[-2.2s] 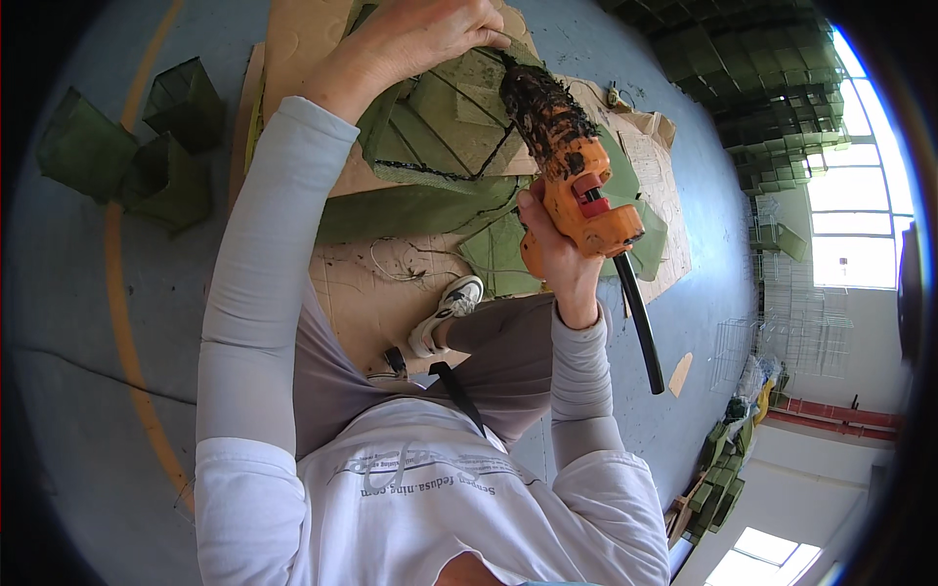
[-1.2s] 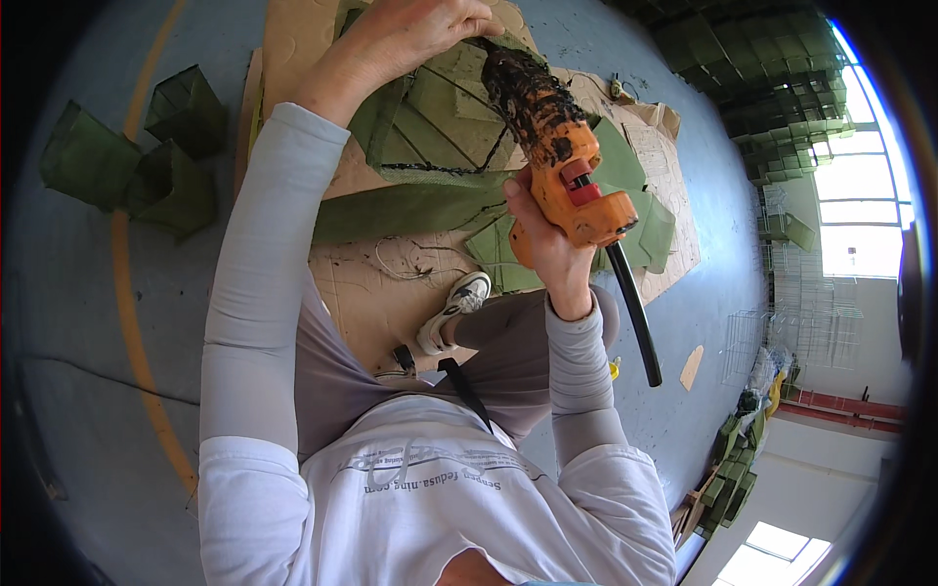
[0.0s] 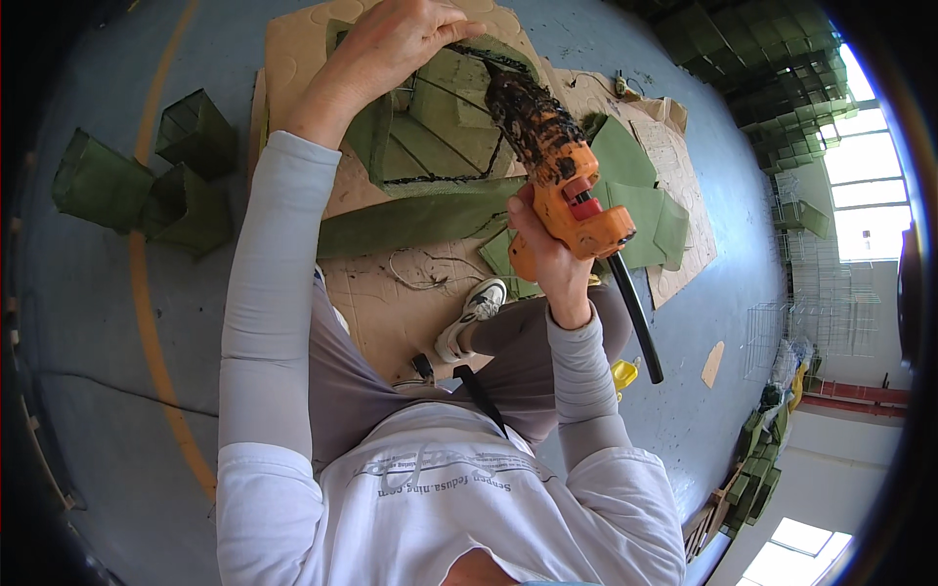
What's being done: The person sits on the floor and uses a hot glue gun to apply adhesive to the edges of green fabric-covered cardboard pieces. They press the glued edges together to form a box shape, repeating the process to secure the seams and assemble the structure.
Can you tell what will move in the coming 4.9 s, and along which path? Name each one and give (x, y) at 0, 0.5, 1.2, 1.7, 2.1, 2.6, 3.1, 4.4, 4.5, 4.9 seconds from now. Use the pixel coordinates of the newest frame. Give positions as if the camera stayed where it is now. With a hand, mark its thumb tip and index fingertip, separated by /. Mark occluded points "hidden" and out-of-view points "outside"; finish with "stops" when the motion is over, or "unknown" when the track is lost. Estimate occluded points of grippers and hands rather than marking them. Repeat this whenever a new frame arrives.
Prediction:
orange hot glue gun: (563, 173) (558, 163) (557, 158) (562, 165) (558, 156) (576, 165) (573, 163) (512, 148) stops
green fabric-covered wire box: (440, 117) (436, 116) (437, 116) (436, 118) (436, 119) (433, 120) (434, 120) (396, 82) (398, 80) (399, 67)
left hand: (471, 33)/(458, 27) (463, 34)/(450, 30) (461, 33)/(451, 28) (461, 36)/(446, 32) (461, 34)/(448, 29) (459, 33)/(445, 31) (465, 30)/(436, 35) outside/(367, 4) outside/(371, 1) outside
right hand: (502, 210)/(512, 193) (488, 208)/(483, 187) (483, 197)/(496, 178) (480, 206)/(494, 188) (475, 196)/(489, 181) (491, 194)/(504, 177) (485, 201)/(498, 185) (500, 134)/(472, 146) (501, 139)/(476, 151) (478, 156)/(469, 178)

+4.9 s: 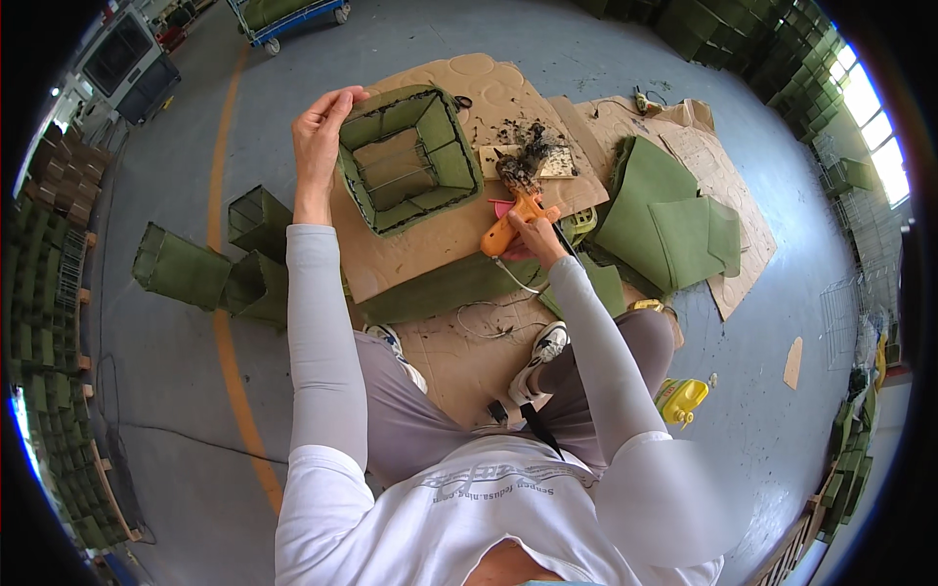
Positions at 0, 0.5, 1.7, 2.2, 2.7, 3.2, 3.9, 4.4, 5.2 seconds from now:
green fabric-covered wire box: (406, 158) (394, 150) (394, 152) (395, 155) (393, 160) (386, 160) (393, 156) stops
left hand: (342, 94)/(355, 90) (326, 113)/(326, 96) (404, 227)/(403, 213) (389, 191)/(391, 169) (387, 177)/(387, 164) (357, 163)/(358, 141) (360, 197)/(363, 176) (346, 148)/(345, 136) (373, 202)/(379, 187)
right hand: (507, 211)/(506, 233) (446, 194)/(441, 154) (443, 223)/(424, 190) (424, 191)/(409, 162) (418, 170)/(408, 162) (420, 135)/(401, 121) (410, 182)/(396, 157) (408, 162)/(406, 150) (422, 165)/(406, 149)

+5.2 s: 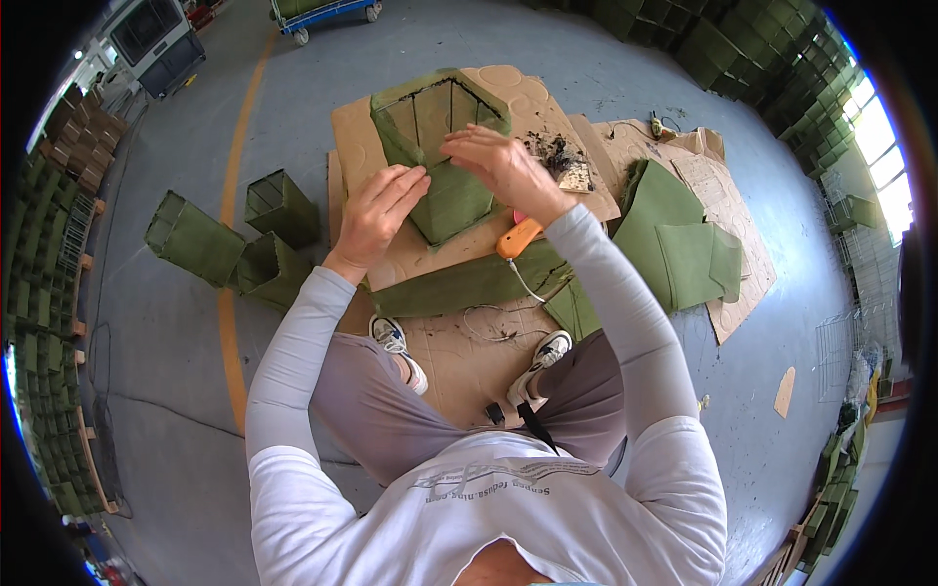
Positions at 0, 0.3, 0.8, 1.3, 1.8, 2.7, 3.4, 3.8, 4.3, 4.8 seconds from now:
green fabric-covered wire box: (440, 154) (440, 149) (422, 156) (415, 152) (417, 156) (410, 144) (418, 155) (416, 156) (411, 170) (411, 174)
left hand: (411, 192)/(420, 178) (412, 180)/(418, 165) (436, 170)/(431, 161) (396, 179)/(407, 161) (413, 157)/(413, 149) (381, 168)/(391, 145) (404, 179)/(411, 160) (406, 164)/(402, 156) (423, 198)/(428, 182) (425, 195)/(425, 183)
right hand: (462, 163)/(450, 147) (448, 177)/(441, 158) (467, 161)/(450, 154) (438, 177)/(432, 168) (435, 171)/(440, 170) (396, 177)/(402, 162) (436, 171)/(426, 158) (428, 160)/(424, 161) (476, 200)/(466, 183) (459, 195)/(456, 183)

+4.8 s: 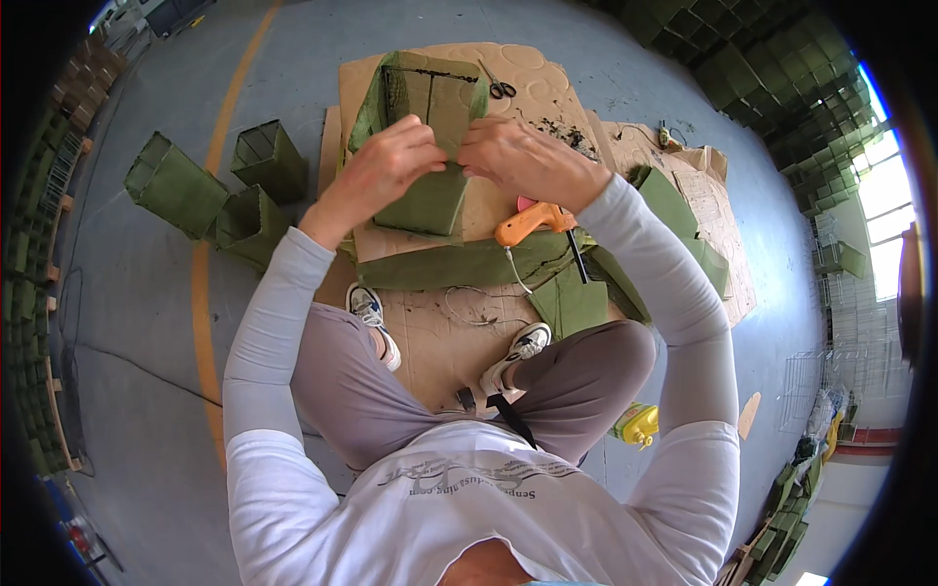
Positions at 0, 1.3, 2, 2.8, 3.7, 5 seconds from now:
left hand: (435, 168)/(437, 155) (438, 168)/(432, 153) (418, 172)/(413, 165) (407, 150)/(406, 138) (423, 132)/(421, 123) (440, 167)/(441, 147)
right hand: (472, 173)/(470, 160) (488, 159)/(472, 131) (448, 151)/(441, 146) (448, 152)/(426, 132) (452, 138)/(444, 132) (451, 164)/(458, 158)

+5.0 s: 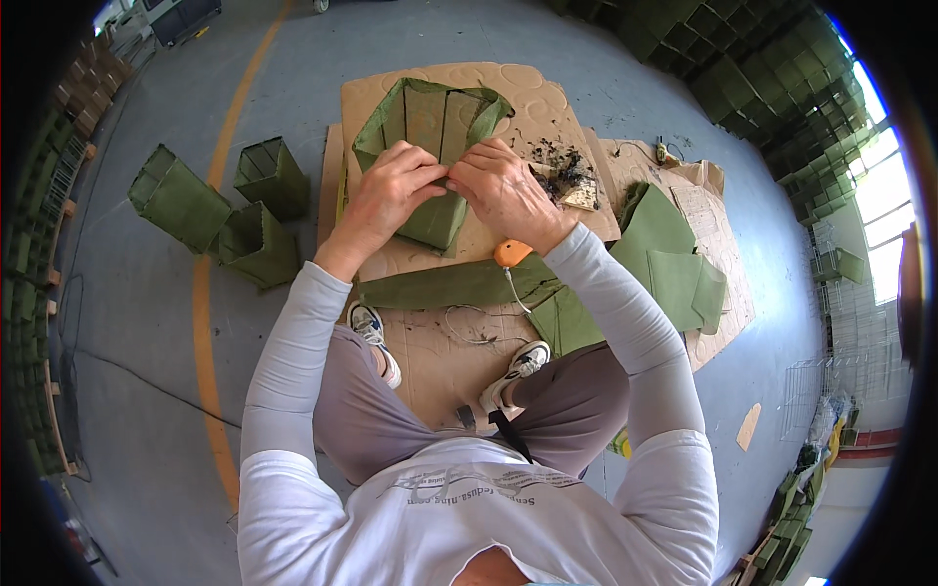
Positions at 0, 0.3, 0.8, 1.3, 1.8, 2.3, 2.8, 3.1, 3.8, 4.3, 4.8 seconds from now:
left hand: (439, 190)/(441, 171) (437, 201)/(425, 177) (446, 212)/(438, 204) (453, 192)/(443, 180) (447, 195)/(443, 186) (445, 184)/(441, 172) (427, 199)/(429, 183) (432, 197)/(433, 183) (447, 194)/(453, 175) (442, 189)/(444, 180) (468, 196)/(463, 192)
right hand: (450, 187)/(457, 181) (475, 188)/(468, 163) (478, 204)/(459, 186) (513, 175)/(501, 144) (484, 185)/(473, 170) (459, 168)/(454, 163) (498, 221)/(484, 194) (460, 211)/(448, 183) (500, 242)/(489, 205) (463, 215)/(454, 175) (509, 117)/(509, 141)

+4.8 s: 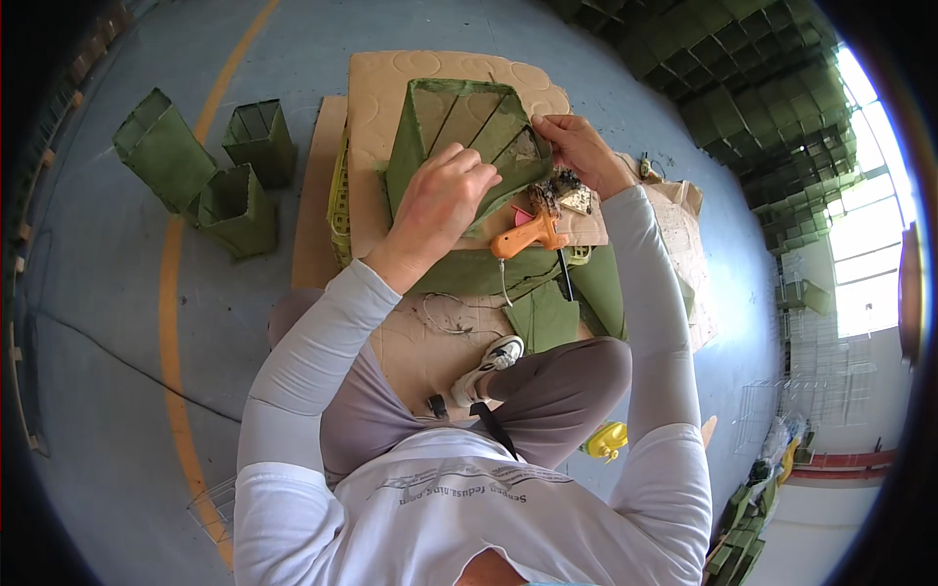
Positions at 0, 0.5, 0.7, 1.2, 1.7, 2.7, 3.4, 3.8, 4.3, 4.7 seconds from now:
green fabric-covered wire box: (462, 154) (460, 153) (461, 154) (463, 156) (464, 155) (456, 154) (453, 156) (462, 161) (464, 160) (495, 160)
left hand: (490, 184)/(486, 179) (495, 186)/(488, 182) (494, 188)/(488, 183) (500, 198)/(496, 191) (491, 193)/(485, 188) (482, 187)/(480, 177) (481, 186)/(478, 177) (479, 194)/(483, 179) (406, 159)/(410, 131) (441, 166)/(440, 147)
right hand: (533, 114)/(527, 137) (512, 127)/(543, 139) (510, 126)/(542, 143) (513, 126)/(539, 133) (518, 131)/(538, 143) (439, 94)/(445, 85) (412, 97)/(411, 87) (456, 90)/(470, 88) (550, 152)/(548, 128) (528, 168)/(506, 169)

